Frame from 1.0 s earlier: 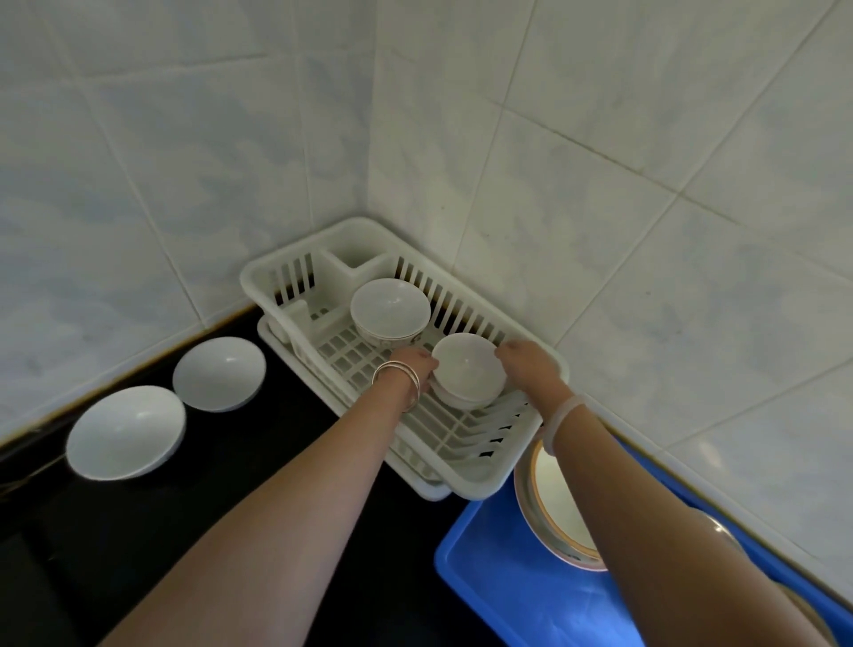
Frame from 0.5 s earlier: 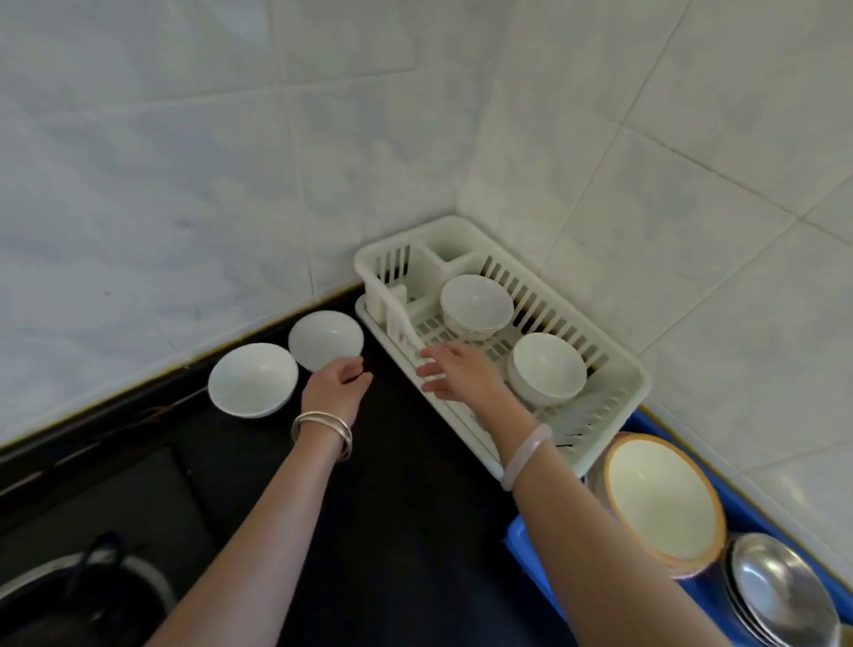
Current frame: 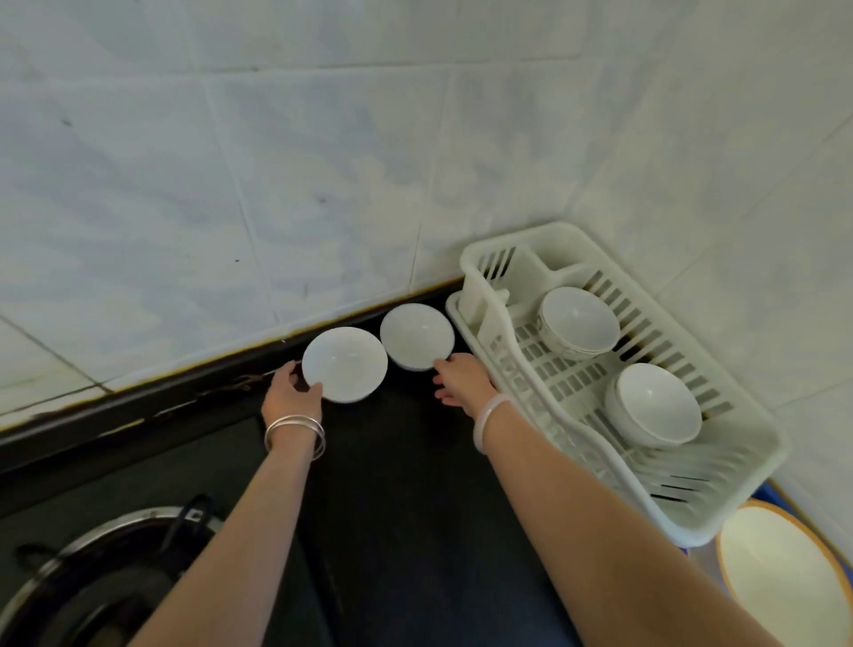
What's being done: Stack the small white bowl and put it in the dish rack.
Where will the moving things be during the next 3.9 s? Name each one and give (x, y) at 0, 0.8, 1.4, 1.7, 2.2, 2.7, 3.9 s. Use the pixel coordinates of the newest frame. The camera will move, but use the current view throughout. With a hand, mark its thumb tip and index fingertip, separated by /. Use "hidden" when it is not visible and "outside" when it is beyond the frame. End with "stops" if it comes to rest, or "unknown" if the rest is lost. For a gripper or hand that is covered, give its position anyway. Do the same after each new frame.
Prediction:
small white bowl: (416, 336) (361, 343) (347, 357) (352, 357) (510, 323) (588, 366) (577, 382)
small white bowl: (345, 364) (339, 374) (345, 372) (350, 371) (507, 339) (584, 376) (579, 392)
left hand: (319, 385)/(294, 365) (296, 373)/(301, 367) (308, 371)/(304, 354) (314, 371)/(312, 352) (468, 324)/(473, 300) (555, 349)/(567, 338) (586, 349)/(573, 347)
right hand: (436, 362)/(438, 367) (394, 356)/(395, 351) (381, 366)/(388, 351) (376, 354)/(383, 345) (560, 303)/(553, 320) (635, 374)/(624, 384) (702, 405)/(672, 397)

